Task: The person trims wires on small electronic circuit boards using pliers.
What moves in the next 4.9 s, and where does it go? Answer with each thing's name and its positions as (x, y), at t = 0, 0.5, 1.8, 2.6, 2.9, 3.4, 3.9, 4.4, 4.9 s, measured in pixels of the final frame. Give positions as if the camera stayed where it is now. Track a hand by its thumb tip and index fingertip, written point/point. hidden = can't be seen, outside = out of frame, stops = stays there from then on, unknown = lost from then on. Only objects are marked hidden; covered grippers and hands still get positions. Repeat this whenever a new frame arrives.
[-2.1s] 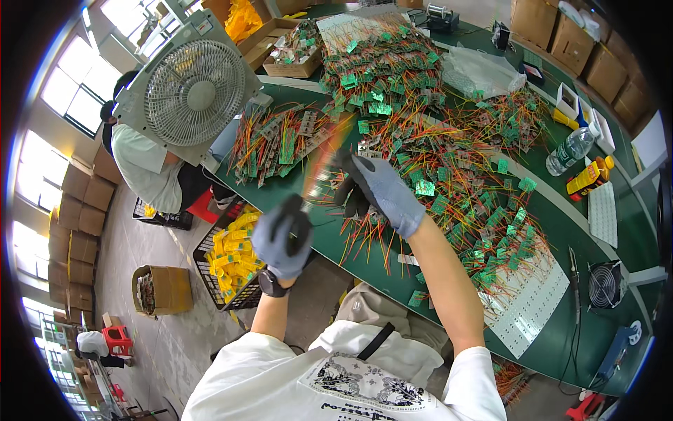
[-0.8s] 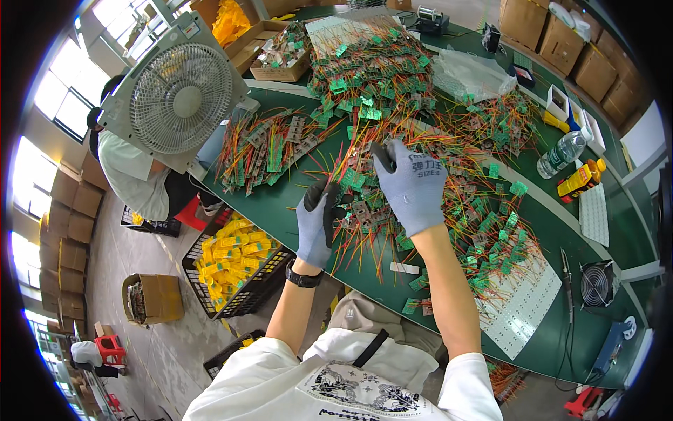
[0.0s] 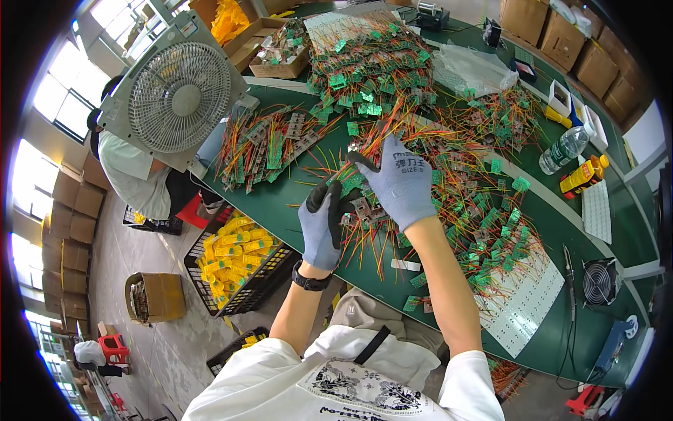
green circuit board strip with red and yellow wires: hidden hidden (288, 128) (320, 147) (339, 176) (333, 180) (342, 176) (334, 176) (325, 176)
left hand: (333, 183)/(337, 176) (327, 176)/(333, 172) (296, 155)/(290, 143) (285, 159)/(285, 142) (335, 189)/(333, 174) (320, 182)/(326, 177) (339, 177)/(344, 168) (323, 177)/(330, 163) (318, 175)/(322, 155)
right hand: (359, 156)/(381, 155) (351, 163)/(363, 167) (379, 141)/(397, 137) (356, 155)/(367, 155) (343, 176)/(359, 177) (344, 174)/(368, 170) (344, 175)/(355, 166) (356, 165)/(379, 148) (326, 182)/(333, 171)

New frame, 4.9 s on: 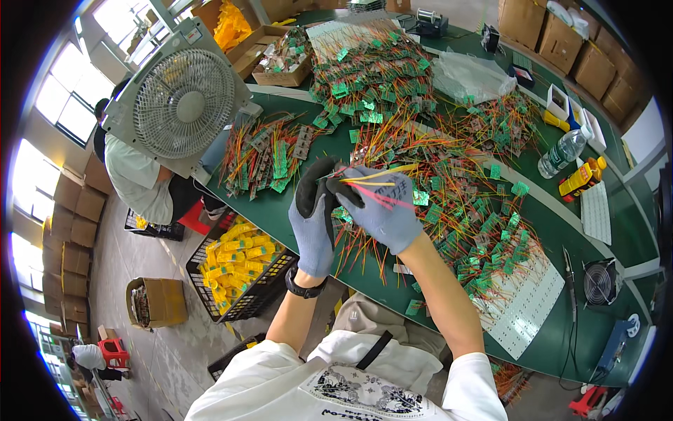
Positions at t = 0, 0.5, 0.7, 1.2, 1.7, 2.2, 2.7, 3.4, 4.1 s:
green circuit board strip with red and yellow wires: (330, 183) (323, 189) (332, 185) (361, 168) hidden hidden hidden hidden hidden
green circuit board strip with red and yellow wires: (303, 142) (303, 142) (303, 142) (303, 142) (301, 133) (277, 118) (357, 174) (330, 179) (324, 193)
left hand: (323, 182)/(326, 162) (309, 191)/(318, 178) (326, 188)/(336, 185) (321, 174)/(315, 162) (304, 147)/(292, 138) (258, 142)/(258, 132) (332, 202)/(315, 145) (299, 191)/(301, 186) (309, 191)/(316, 190)
right hand: (331, 189)/(337, 178) (324, 200)/(333, 180) (330, 195)/(339, 170) (356, 171)/(380, 160) (375, 157)/(394, 161) (388, 145)/(400, 148) (370, 175)/(373, 150) (366, 168)/(380, 176) (356, 168)/(377, 160)

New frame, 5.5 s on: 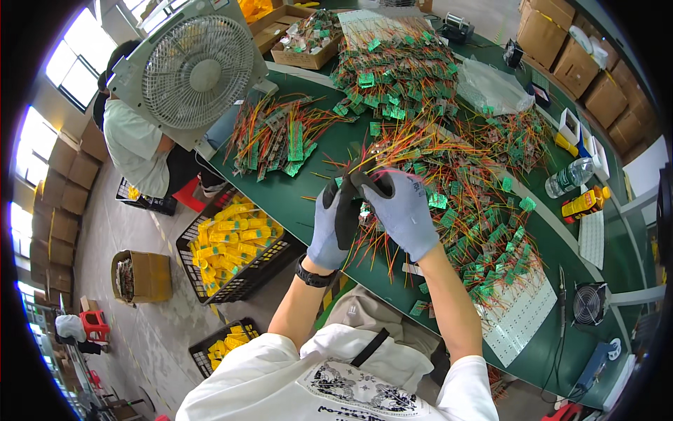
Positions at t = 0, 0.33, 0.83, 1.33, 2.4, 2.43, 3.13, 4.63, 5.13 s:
green circuit board strip with red and yellow wires: (353, 179) (357, 176) (372, 162) hidden hidden hidden hidden hidden hidden
green circuit board strip with red and yellow wires: (296, 140) (296, 140) (296, 140) (296, 140) (360, 188) (359, 190) (354, 193) (361, 183) hidden
left hand: (361, 196)/(359, 171) (348, 190)/(343, 171) (366, 175)/(366, 162) (309, 159)/(294, 137) (341, 206)/(329, 169) (339, 206)/(327, 168) (341, 184)/(345, 175) (355, 189)/(359, 178) (304, 169)/(295, 153)
right hand: (363, 189)/(377, 189) (368, 183)/(382, 182) (379, 168)/(395, 171) (419, 146)/(438, 138) (390, 160)/(383, 168) (387, 161)/(381, 168) (380, 165)/(400, 162) (369, 183)/(385, 181) (407, 147)/(432, 128)

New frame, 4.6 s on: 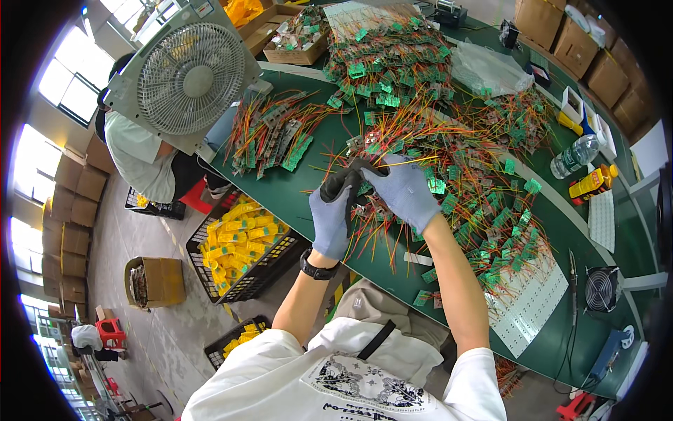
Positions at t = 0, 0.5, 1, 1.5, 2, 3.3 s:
green circuit board strip with red and yellow wires: (298, 152) (298, 152) (286, 154) (352, 179) (347, 179) (345, 174)
left hand: (349, 180)/(353, 168) (299, 165)/(289, 149) (281, 156)/(273, 144) (336, 194)/(323, 165) (335, 192)/(336, 179) (343, 184)/(345, 173)
right hand: (362, 173)/(379, 170) (395, 133)/(420, 112) (418, 140)/(427, 127) (368, 157)/(360, 154) (348, 181)/(357, 175) (346, 181)/(358, 173)

